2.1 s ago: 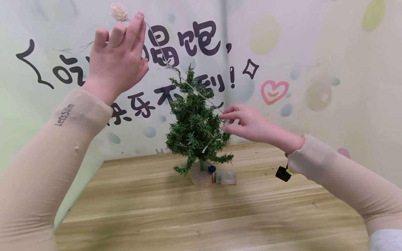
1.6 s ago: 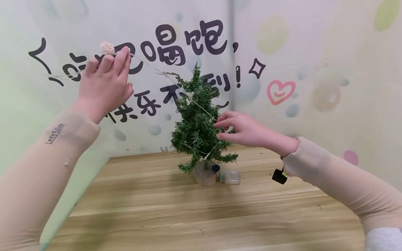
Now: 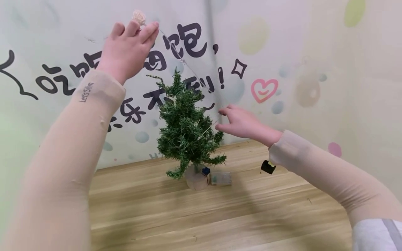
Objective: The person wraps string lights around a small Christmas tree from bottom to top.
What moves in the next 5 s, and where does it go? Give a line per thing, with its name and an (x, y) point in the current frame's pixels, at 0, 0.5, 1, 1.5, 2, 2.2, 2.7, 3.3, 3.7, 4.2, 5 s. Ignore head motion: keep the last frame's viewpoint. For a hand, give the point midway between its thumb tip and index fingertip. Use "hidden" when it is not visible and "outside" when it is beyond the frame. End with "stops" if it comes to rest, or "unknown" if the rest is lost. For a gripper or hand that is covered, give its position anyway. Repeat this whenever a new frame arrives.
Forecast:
string lights with a white rose: (195, 77) (194, 91) (189, 101) (193, 105) (186, 110) (185, 112) (183, 120) (181, 116) (181, 115) (184, 111) (189, 103)
left hand: (149, 38) (147, 63) (142, 79) (135, 97) (119, 103) (117, 105) (111, 104) (133, 107) (162, 102) (177, 97) (178, 64)
right hand: (216, 119) (217, 123) (213, 122) (208, 114) (198, 118) (198, 118) (202, 115) (201, 99) (181, 100) (187, 98) (192, 83)

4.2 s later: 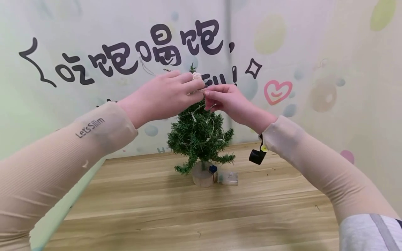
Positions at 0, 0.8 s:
string lights with a white rose: (199, 109) (203, 100)
left hand: (194, 94) (195, 60)
right hand: (203, 95) (208, 81)

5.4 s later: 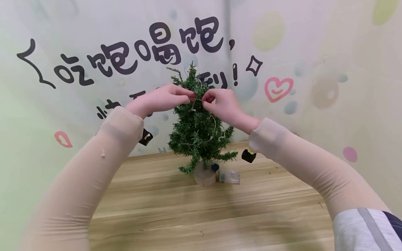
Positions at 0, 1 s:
left hand: (191, 98) (183, 101)
right hand: (202, 103) (202, 115)

